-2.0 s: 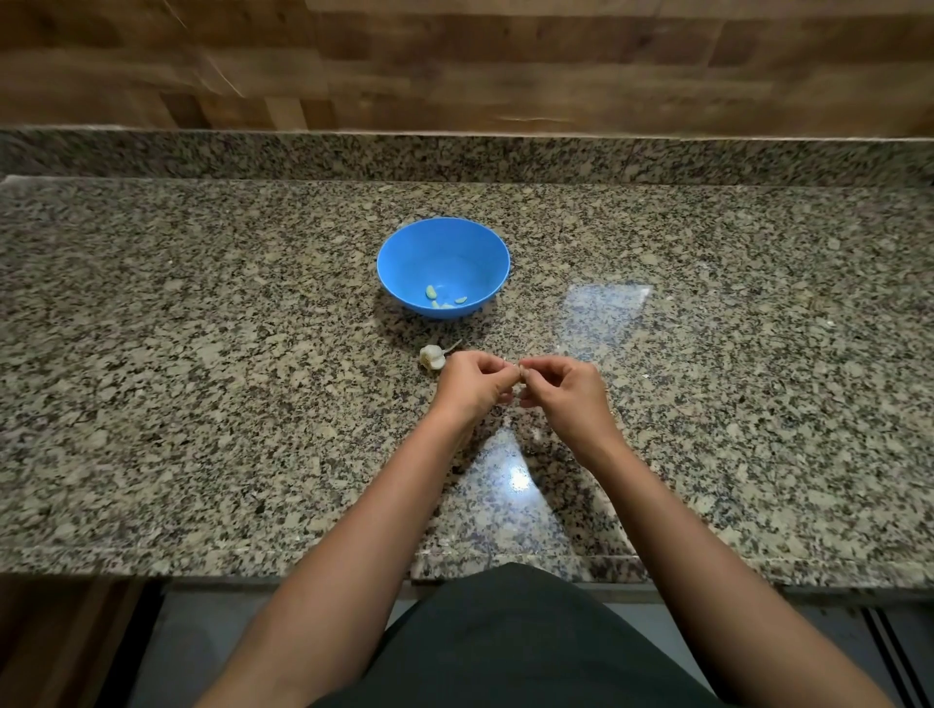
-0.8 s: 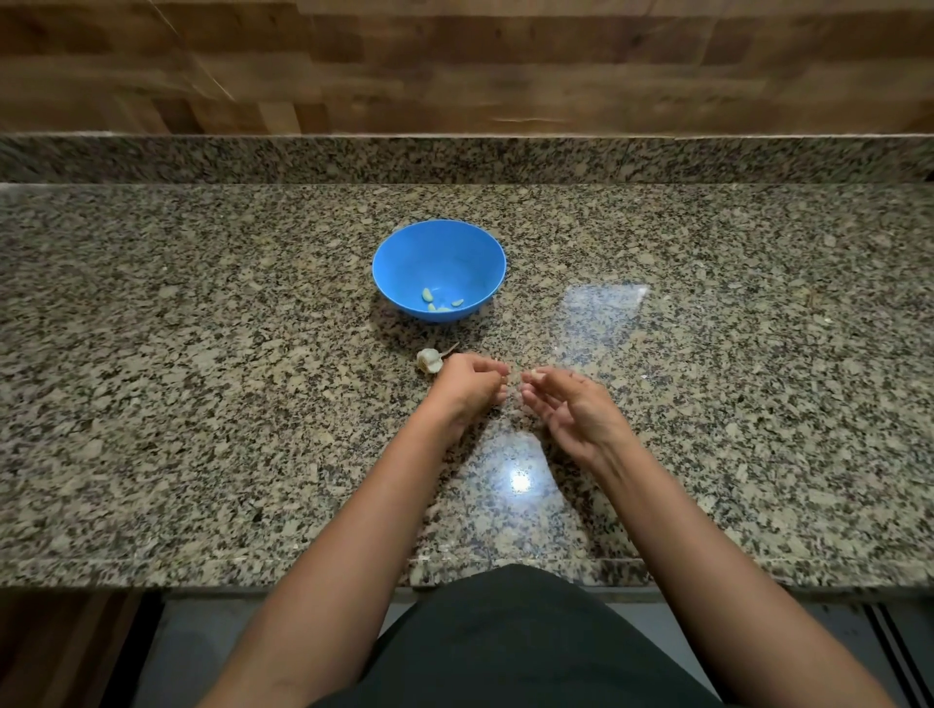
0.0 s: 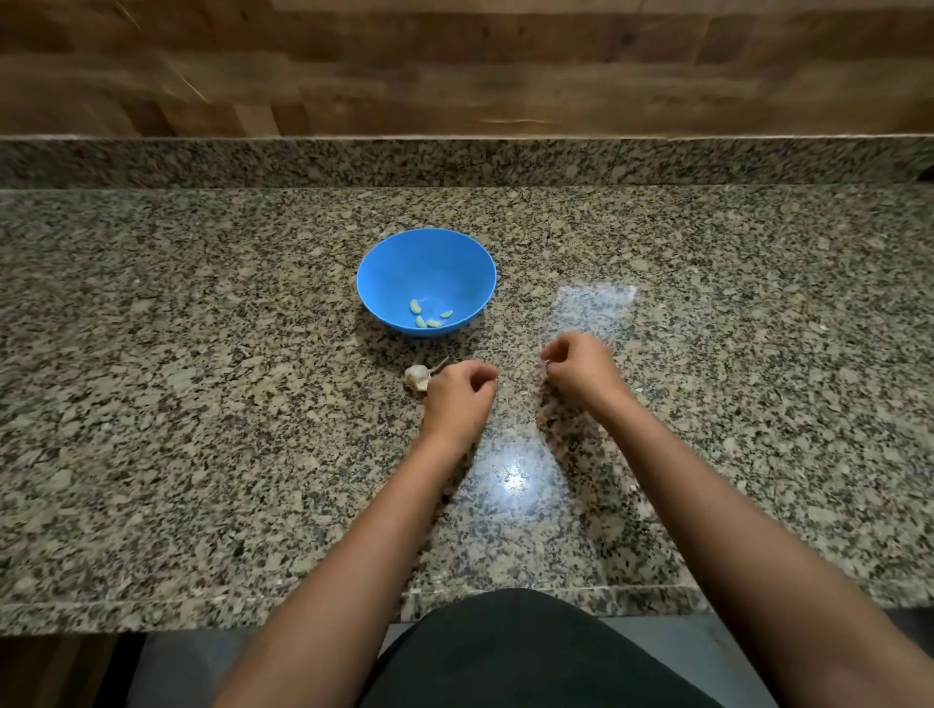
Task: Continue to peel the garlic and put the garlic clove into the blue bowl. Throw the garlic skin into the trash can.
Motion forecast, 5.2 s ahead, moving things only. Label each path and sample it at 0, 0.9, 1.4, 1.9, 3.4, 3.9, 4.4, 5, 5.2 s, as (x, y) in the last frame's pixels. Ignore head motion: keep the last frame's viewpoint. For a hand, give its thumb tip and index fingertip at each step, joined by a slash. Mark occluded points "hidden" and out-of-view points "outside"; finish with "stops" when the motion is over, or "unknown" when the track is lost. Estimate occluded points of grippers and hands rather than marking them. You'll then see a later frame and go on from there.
bits of papery garlic skin: hidden (511, 424) (615, 443) (492, 483) hidden hidden hidden hidden hidden
left hand: (491, 376)/(495, 364) (498, 413)/(481, 386) (596, 436)/(579, 397) (451, 459)/(459, 449) outside unknown
right hand: (552, 367)/(539, 362) (523, 452)/(515, 435) (628, 440)/(612, 428) (493, 487)/(485, 478) outside unknown

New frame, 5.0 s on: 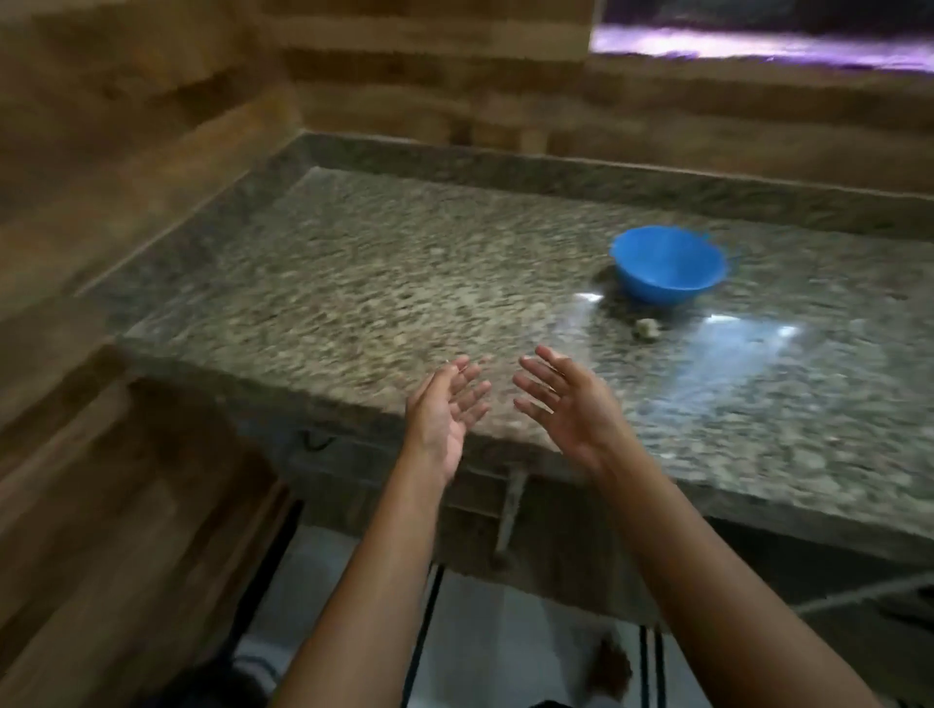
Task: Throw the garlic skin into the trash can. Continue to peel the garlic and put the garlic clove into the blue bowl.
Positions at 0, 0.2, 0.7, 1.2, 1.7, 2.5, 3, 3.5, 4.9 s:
garlic bulb with stem: (647, 330) (647, 330) (647, 330) (647, 330) (644, 328) (695, 299) (707, 306) (712, 312) (659, 333)
left hand: (453, 367)/(471, 361) (616, 337)/(632, 333) (710, 328)/(727, 322) (704, 311)/(718, 307) (659, 329)/(636, 312) (693, 296)/(701, 297) (706, 301)/(720, 299) (713, 304)/(727, 308) (682, 355)/(633, 322)
right hand: (546, 356)/(531, 349) (698, 345)/(692, 335) (761, 336)/(759, 327) (742, 332)/(739, 329) (670, 258)/(656, 261) (705, 300)/(701, 291) (713, 306)/(710, 304) (707, 313)/(719, 312) (705, 355)/(707, 362)

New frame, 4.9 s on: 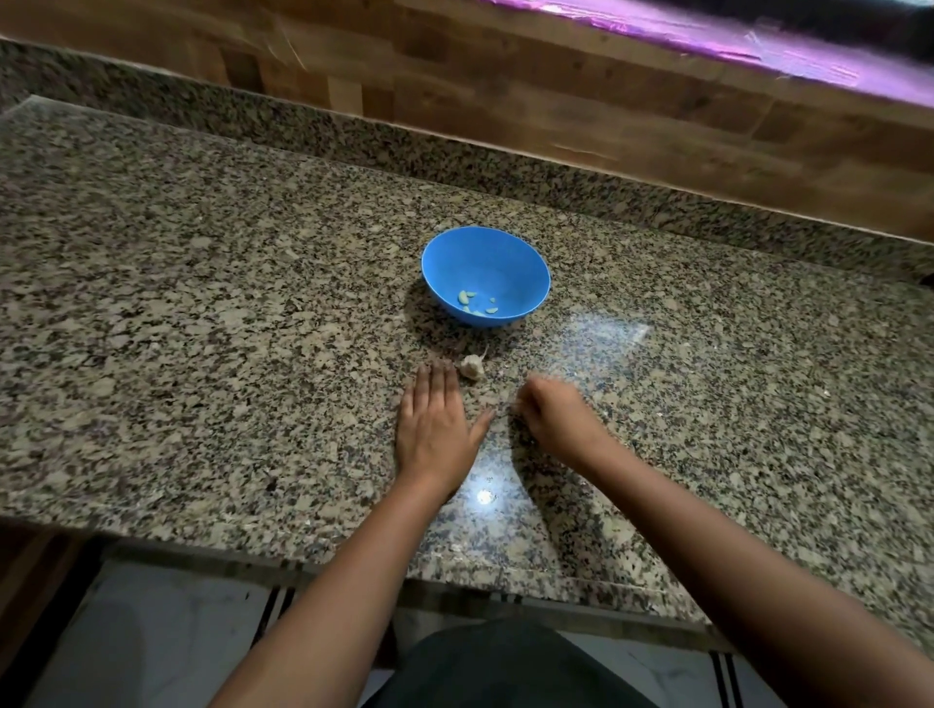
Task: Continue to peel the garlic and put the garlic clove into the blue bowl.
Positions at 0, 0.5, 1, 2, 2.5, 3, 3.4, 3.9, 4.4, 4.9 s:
garlic clove: hidden hidden (518, 400) (539, 376) (555, 384) (543, 394) (534, 408) (535, 405) (545, 410) (555, 407)
left hand: (491, 401)/(442, 355) (492, 404)/(445, 359) (508, 390)/(508, 404) (534, 362)/(533, 384) (547, 379)/(555, 381) (530, 387)/(538, 396) (530, 411)/(535, 411) (530, 407)/(527, 411) (538, 400)/(538, 406) (538, 431)/(533, 435)
right hand: (518, 400)/(521, 407) (534, 409)/(519, 412) (520, 405)/(513, 405) (535, 374)/(534, 402) (558, 388)/(556, 403) (562, 401)/(552, 409) (538, 415)/(526, 412) (539, 415)/(530, 410) (546, 421)/(536, 409) (556, 419)/(548, 395)

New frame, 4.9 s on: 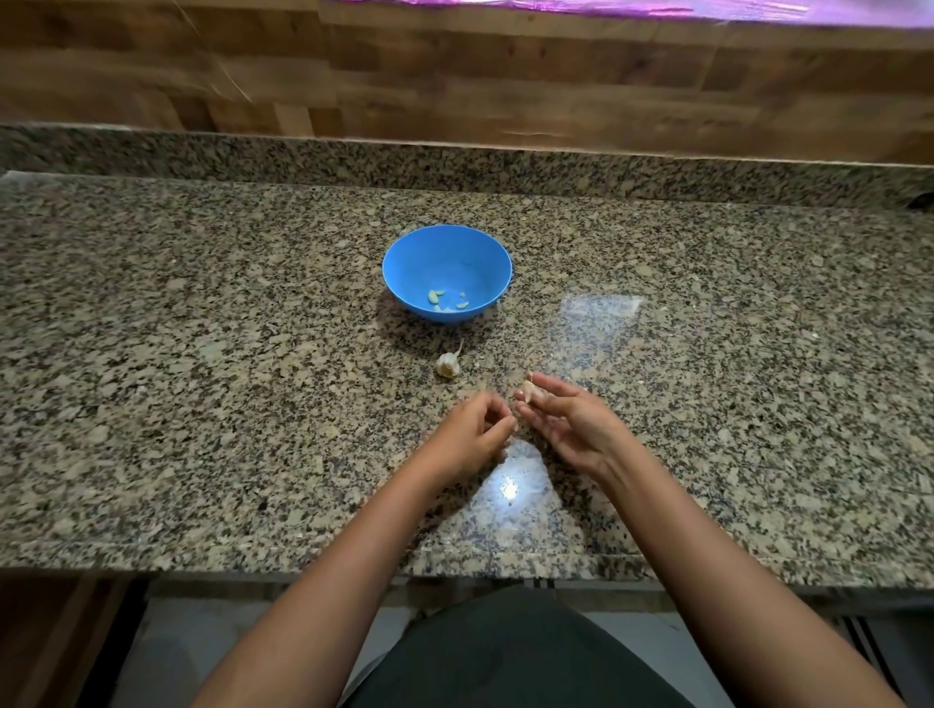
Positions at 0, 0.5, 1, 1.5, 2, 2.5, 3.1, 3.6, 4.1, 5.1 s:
left hand: (514, 417)/(511, 421) (519, 397)/(514, 393) (515, 394)/(514, 389) (514, 388)/(512, 391) (516, 392)/(517, 385) (520, 386)/(519, 388) (528, 389)/(520, 381) (516, 382)/(517, 381) (513, 373)/(520, 379) (519, 395)/(516, 393)
right hand: (531, 402)/(521, 379) (521, 399)/(514, 391) (519, 398)/(518, 396) (519, 398)/(513, 396) (528, 398)/(522, 381) (527, 393)/(520, 377) (523, 396)/(523, 386) (515, 388)/(519, 382) (524, 381)/(518, 371) (523, 392)/(531, 372)

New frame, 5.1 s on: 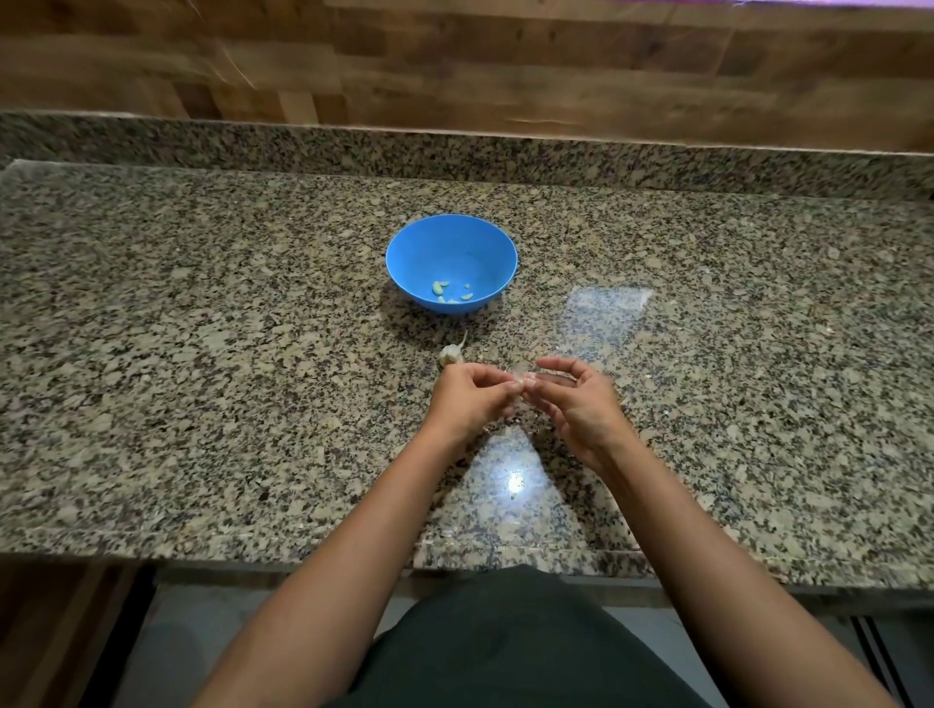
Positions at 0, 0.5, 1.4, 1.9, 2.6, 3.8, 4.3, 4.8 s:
garlic clove: (525, 382) (518, 384) (524, 382) (529, 384) (527, 373) (539, 380) stops
left hand: (523, 388)/(520, 386) (511, 382)/(517, 386) (519, 375)/(521, 380) (525, 376)/(525, 384) (519, 361)/(514, 371) (501, 381)/(495, 388) (491, 378)/(501, 391) (519, 361)/(515, 364)
right hand: (526, 385)/(535, 364) (515, 386)/(511, 373) (521, 387)/(517, 373) (535, 385)/(550, 366) (526, 376)/(518, 376) (545, 386)/(532, 377) (537, 388)/(543, 371) (544, 376)/(532, 366)

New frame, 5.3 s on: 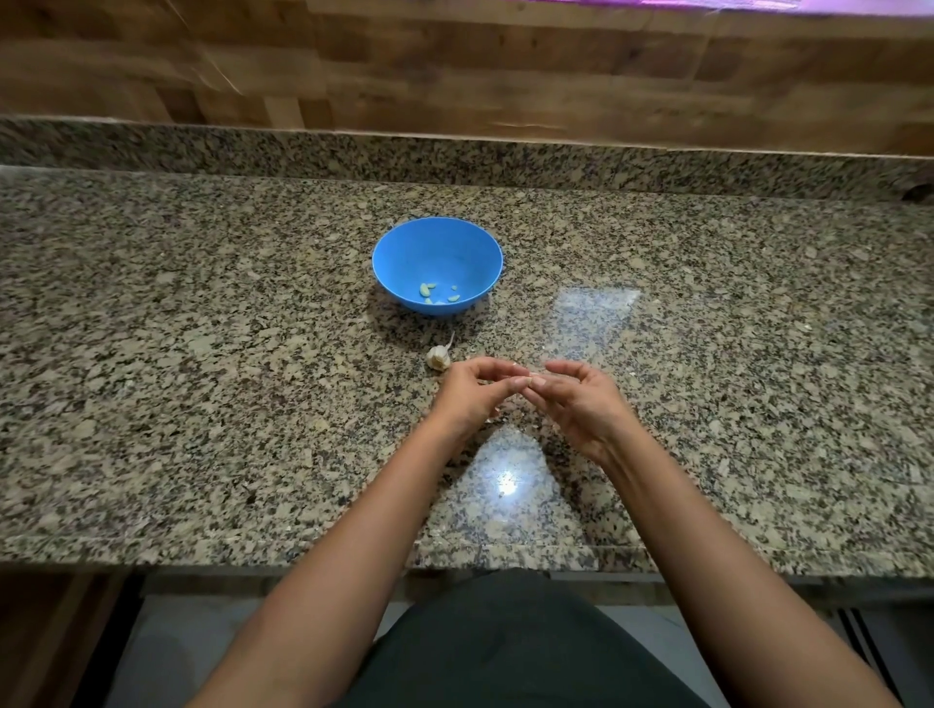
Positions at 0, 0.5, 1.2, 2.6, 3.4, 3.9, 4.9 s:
garlic clove: (533, 378) (526, 369) (528, 372) (520, 376) (510, 366) (518, 355) (520, 362)
left hand: (526, 381)/(526, 373) (519, 368)/(521, 361) (524, 370)/(523, 361) (515, 384)/(517, 377) (510, 373)/(517, 360) (512, 357)/(510, 350) (516, 360)/(511, 355)
right hand: (533, 384)/(541, 363) (529, 371)/(551, 349) (533, 371)/(561, 350) (524, 371)/(523, 381) (514, 371)/(504, 373) (518, 361)/(516, 350) (519, 369)/(516, 356)

